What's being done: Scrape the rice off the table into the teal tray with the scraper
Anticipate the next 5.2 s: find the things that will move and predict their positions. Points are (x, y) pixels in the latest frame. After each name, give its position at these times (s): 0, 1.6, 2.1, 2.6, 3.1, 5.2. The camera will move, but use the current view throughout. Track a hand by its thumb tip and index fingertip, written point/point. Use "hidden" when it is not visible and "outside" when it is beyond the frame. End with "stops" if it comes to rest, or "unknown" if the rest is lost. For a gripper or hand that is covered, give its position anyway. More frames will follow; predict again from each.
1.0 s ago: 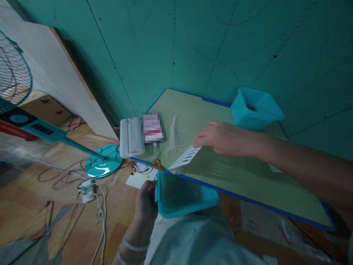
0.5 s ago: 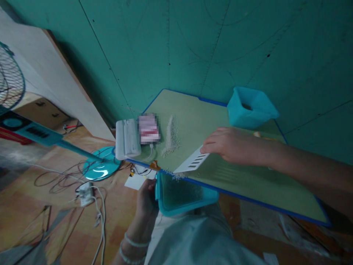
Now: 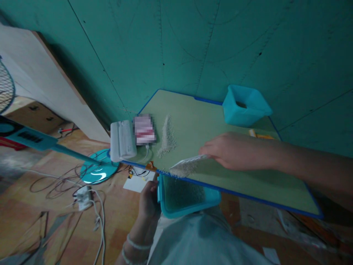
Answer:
white slotted scraper: (189, 161) (189, 161) (190, 171) (196, 146) (183, 135) (188, 139)
teal tray with rice: (188, 196) (184, 196) (183, 198) (179, 197) (175, 197) hidden
left hand: (159, 183)/(156, 190) (156, 186)/(157, 178) (155, 185)/(157, 181) unknown
right hand: (212, 156)/(205, 159) (195, 154)/(194, 151) (197, 165)/(197, 165) (200, 141)/(196, 140) (195, 127)/(195, 130) (206, 138)/(194, 141)

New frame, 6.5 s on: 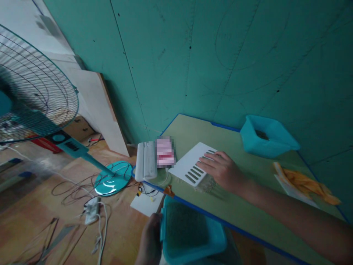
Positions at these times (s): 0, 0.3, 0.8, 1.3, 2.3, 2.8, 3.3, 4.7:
white slotted scraper: (192, 164) (192, 164) (195, 162) (196, 162) (195, 160) (194, 163) (193, 163) (194, 152)
left hand: (164, 214)/(168, 210) (164, 214)/(167, 215) (164, 214)/(167, 213) (165, 214)/(169, 208) (165, 214)/(168, 209) (165, 213)/(168, 212) (163, 210)/(165, 206) (162, 214)/(161, 218)
right hand: (207, 167)/(197, 166) (207, 166)/(198, 165) (209, 165)/(199, 163) (210, 164)/(200, 163) (210, 163)/(199, 161) (209, 164)/(198, 162) (208, 164)/(198, 163) (208, 152)/(198, 153)

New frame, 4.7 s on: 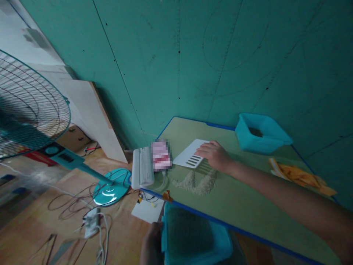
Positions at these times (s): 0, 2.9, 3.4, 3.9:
white slotted scraper: (191, 155) (195, 175) (211, 172) (217, 159)
left hand: (162, 222)/(162, 225) (175, 233)/(171, 220) unknown
right hand: (204, 154)/(194, 155) (207, 169)/(199, 174) (225, 164)/(215, 170) (238, 155)/(224, 156)

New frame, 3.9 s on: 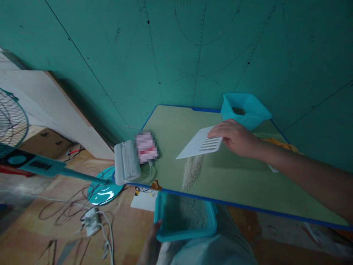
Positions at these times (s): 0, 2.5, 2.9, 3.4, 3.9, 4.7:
white slotted scraper: (201, 144) (195, 165) (195, 168) (195, 172) stops
left hand: (162, 219)/(167, 215) (158, 211)/(163, 211) (166, 220)/(166, 219) unknown
right hand: (221, 136)/(207, 140) (200, 156)/(197, 157) (200, 159)/(197, 161) (201, 163)/(197, 164) stops

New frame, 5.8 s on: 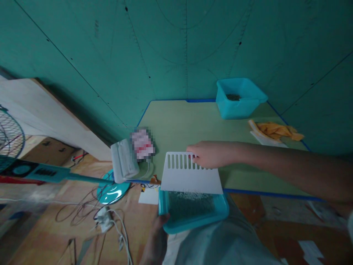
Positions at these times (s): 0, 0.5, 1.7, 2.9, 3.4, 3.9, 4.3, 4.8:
white slotted scraper: (191, 173) (192, 172) (211, 137) (242, 115) stops
teal tray with rice: (193, 209) (191, 209) hidden (215, 146) stops
white power bank: (125, 160) (125, 160) (125, 160) (125, 160) (124, 157) (123, 150) (128, 148) (130, 143)
phone with pink screen: (143, 144) (143, 144) (143, 144) (143, 144) (143, 144) (143, 144) (148, 128) (151, 125)
right hand: (194, 160)/(193, 162) (198, 162)/(196, 164) (218, 128)/(217, 128) (256, 123)/(253, 123) (257, 123)/(254, 123) (258, 122)/(255, 122) stops

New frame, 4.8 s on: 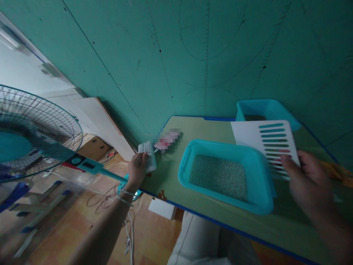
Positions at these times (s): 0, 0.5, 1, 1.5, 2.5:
white power bank: (148, 156) (149, 150) (149, 146) (152, 140) (169, 127)
phone with pink screen: (168, 140) (170, 139) (170, 137) (172, 133) (186, 123)
left hand: (148, 153)/(149, 158) (149, 146)/(149, 150) (146, 141)/(146, 145) (145, 135)/(146, 143) (167, 122)/(168, 129)

